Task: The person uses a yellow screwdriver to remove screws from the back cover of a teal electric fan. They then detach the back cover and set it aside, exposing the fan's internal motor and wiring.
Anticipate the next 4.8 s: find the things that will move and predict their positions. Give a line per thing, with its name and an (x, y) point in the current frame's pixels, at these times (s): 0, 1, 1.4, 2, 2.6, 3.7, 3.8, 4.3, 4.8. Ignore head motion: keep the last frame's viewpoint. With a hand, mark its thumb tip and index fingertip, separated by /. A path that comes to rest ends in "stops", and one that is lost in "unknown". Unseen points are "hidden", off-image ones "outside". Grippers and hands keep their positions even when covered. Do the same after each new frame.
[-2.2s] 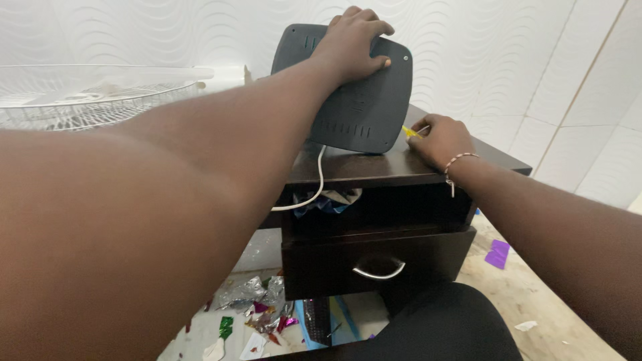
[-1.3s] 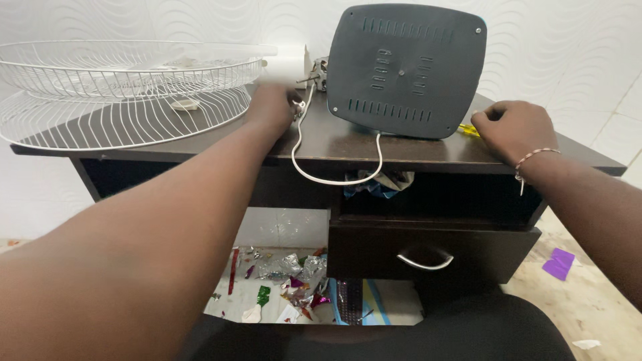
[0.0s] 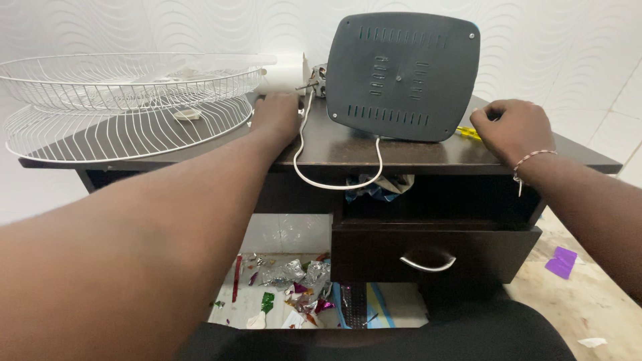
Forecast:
left hand: (294, 113)/(297, 108) (426, 87)/(425, 79) (445, 117)/(446, 107) (443, 122)/(427, 110) (434, 129)/(427, 125) (437, 129)/(428, 125) (435, 129)/(428, 126) stops
right hand: (477, 116)/(483, 122) (485, 101)/(484, 114) (455, 126)/(464, 103) (446, 129)/(448, 120) (447, 139)/(456, 140) (451, 131)/(456, 133) (453, 130)/(457, 131) (451, 130)/(461, 126) (449, 131)/(453, 131)

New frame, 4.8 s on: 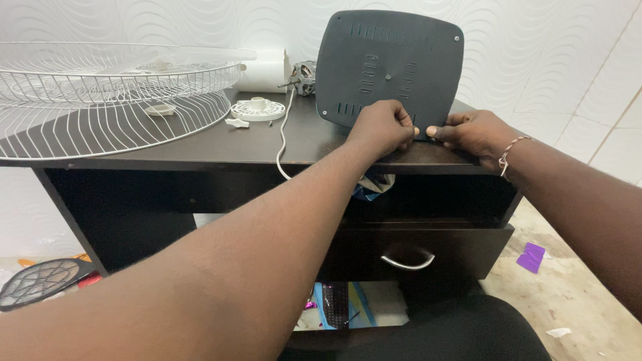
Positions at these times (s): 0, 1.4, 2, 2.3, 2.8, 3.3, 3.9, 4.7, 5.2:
teal electric fan with dark grey base cover: (388, 76) (375, 73) (379, 71) (381, 66) (384, 58) (387, 50) stops
yellow screwdriver: (455, 133) (455, 133) (455, 133) (455, 133) (455, 133) (461, 130) (466, 127) (498, 87) (486, 94)
small silver screw: (423, 132) hidden hidden hidden hidden hidden hidden (438, 104) (439, 106)
left hand: (414, 132)/(407, 132) (428, 96)/(428, 103) (437, 108)/(433, 110) (438, 105)/(427, 110) (436, 104)/(419, 109) (434, 104)/(422, 105) (433, 105)/(422, 108) stops
right hand: (428, 133)/(431, 133) (440, 117)/(440, 111) (445, 112)/(448, 107) (445, 110)/(449, 107) (458, 111)/(456, 101) (449, 137)/(460, 119) (461, 136)/(470, 133) (484, 83)/(506, 78) (464, 94)/(494, 81)

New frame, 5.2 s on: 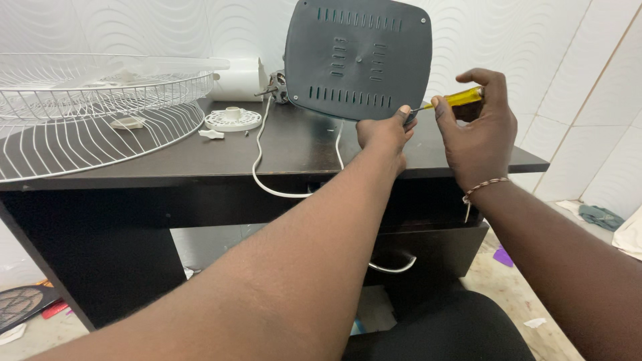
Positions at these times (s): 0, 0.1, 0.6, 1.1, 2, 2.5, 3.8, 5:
yellow screwdriver: (451, 100) (449, 101) (448, 105) (443, 111) (429, 116) (433, 113) (432, 113) (430, 120)
left hand: (406, 112)/(393, 114) (406, 112)/(392, 114) (406, 117)/(392, 119) (406, 117)/(392, 119) (406, 119)/(394, 121) (406, 120)/(392, 123) stops
right hand: (434, 99)/(462, 86) (430, 100)/(453, 92) (430, 112)/(446, 111) (439, 106)/(455, 120) (434, 119)/(458, 120) (436, 110)/(454, 132) (436, 113)/(453, 121) (435, 125)/(451, 128)

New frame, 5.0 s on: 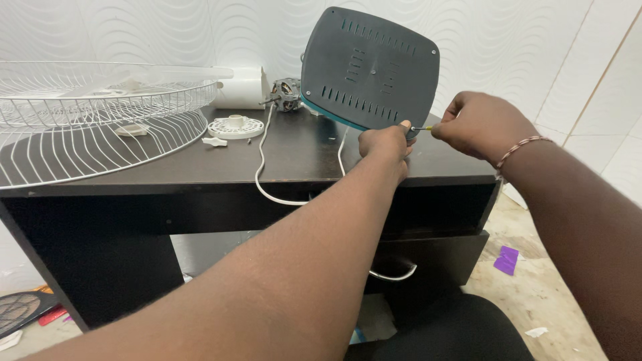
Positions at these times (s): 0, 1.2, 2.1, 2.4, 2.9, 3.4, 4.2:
teal electric fan with dark grey base cover: (372, 71) (373, 71) (377, 83) (374, 84) (389, 88) stops
yellow screwdriver: (431, 128) (430, 127) (430, 131) (428, 132) (440, 141) (459, 138) (458, 138)
small silver screw: (413, 128) (414, 128) (415, 140) (412, 141) (426, 142) stops
left hand: (405, 127)/(397, 134) (401, 121)/(398, 129) (329, 103)/(376, 115) (341, 104)/(379, 126) (362, 113)/(389, 130) (373, 103)/(353, 61) (373, 125)/(334, 55)
right hand: (436, 133)/(451, 136) (432, 121)/(440, 132) (432, 127)/(438, 140) (429, 131)/(437, 139) (439, 137)/(447, 148) (460, 140)/(461, 139) (460, 140)/(460, 142)

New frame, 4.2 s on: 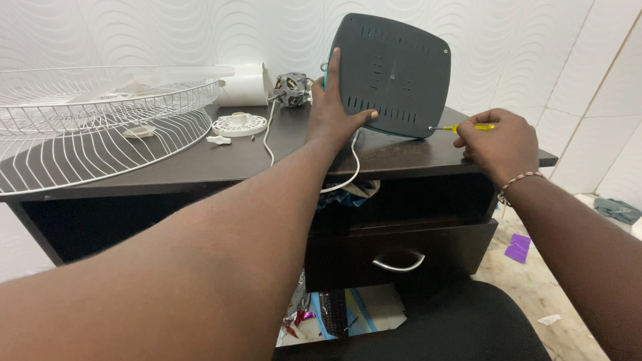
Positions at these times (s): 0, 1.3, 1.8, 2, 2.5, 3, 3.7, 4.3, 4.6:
yellow screwdriver: (462, 127) (463, 120) (457, 122) (460, 115) (462, 117) (460, 114) (463, 124) stops
left hand: (375, 117)/(334, 49) (375, 122)/(337, 49) (376, 123)/(339, 52) (374, 124)/(338, 53) (371, 118)/(337, 49) (356, 101)/(324, 54) (354, 100)/(324, 57) stops
right hand: (464, 129)/(464, 132) (465, 120)/(479, 125) (460, 118)/(481, 129) (457, 112)/(477, 116) (462, 116)/(480, 120) (455, 111)/(470, 121) (466, 125)/(472, 125) (462, 122)/(467, 144) (466, 128)/(476, 125)

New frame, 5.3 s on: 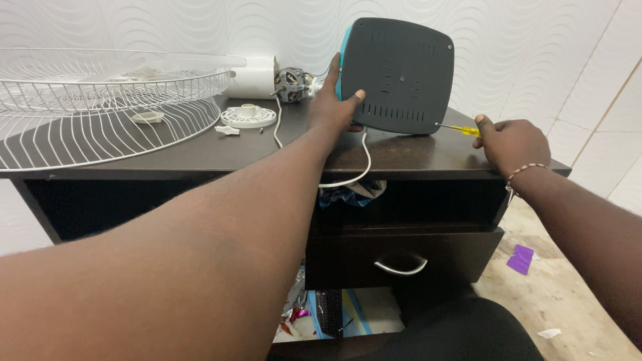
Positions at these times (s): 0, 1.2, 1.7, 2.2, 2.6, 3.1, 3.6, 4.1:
teal electric fan with dark grey base cover: (400, 77) (396, 77) (400, 79) (397, 78) (397, 77) (394, 86) stops
small silver screw: (437, 124) (434, 121) (442, 119) (442, 113) (444, 111) (442, 122) (442, 127) (446, 126)
left hand: (362, 95)/(335, 51) (364, 72)/(327, 26) (401, 68)/(399, 23) (407, 26)/(400, 23) (415, 19)/(402, 20) (412, 26)/(400, 26) (410, 29)/(398, 31) (415, 28)/(401, 27)
right hand: (478, 121)/(477, 152) (472, 129)/(489, 130) (469, 133)/(475, 130) (473, 125)/(477, 124) (473, 123)/(474, 133) (471, 136)/(478, 136) (470, 138)/(481, 147) (471, 131)/(466, 151)

